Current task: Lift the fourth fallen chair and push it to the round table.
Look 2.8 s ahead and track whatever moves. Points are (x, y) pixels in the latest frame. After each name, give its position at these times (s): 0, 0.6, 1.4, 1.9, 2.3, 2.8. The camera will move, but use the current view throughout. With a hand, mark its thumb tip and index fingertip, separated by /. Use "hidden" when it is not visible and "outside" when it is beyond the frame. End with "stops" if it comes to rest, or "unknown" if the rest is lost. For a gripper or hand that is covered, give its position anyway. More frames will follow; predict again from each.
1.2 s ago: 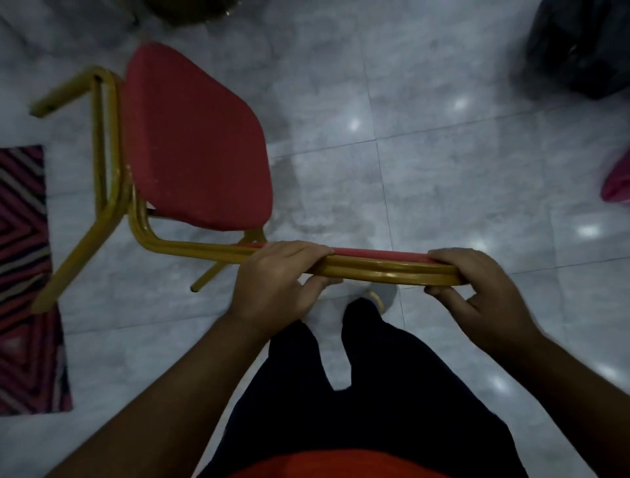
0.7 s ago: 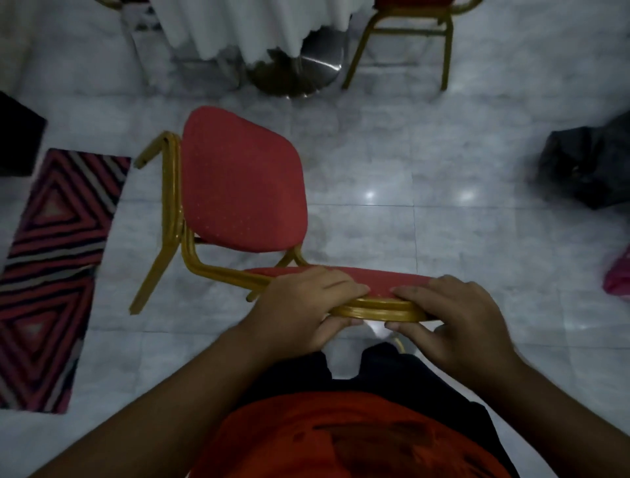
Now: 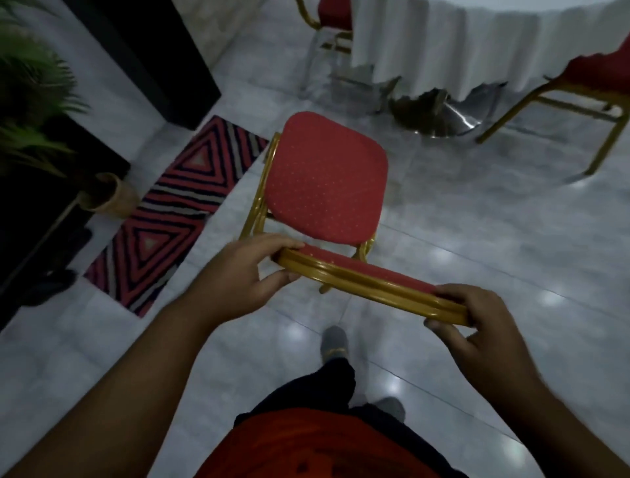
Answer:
red padded chair with gold frame: (323, 212) (212, 167) (386, 95) (453, 48) (446, 24) (432, 13)
left hand: (299, 273)/(303, 244) (233, 232)/(230, 219) (369, 155)/(359, 154) (433, 78)/(408, 91) (427, 52)/(412, 66) (428, 54)/(417, 59)
right hand: (427, 322)/(431, 291) (232, 229)/(267, 228) (394, 159)/(405, 169) (463, 96)/(479, 112) (470, 68)/(485, 84) (472, 63)/(483, 75)

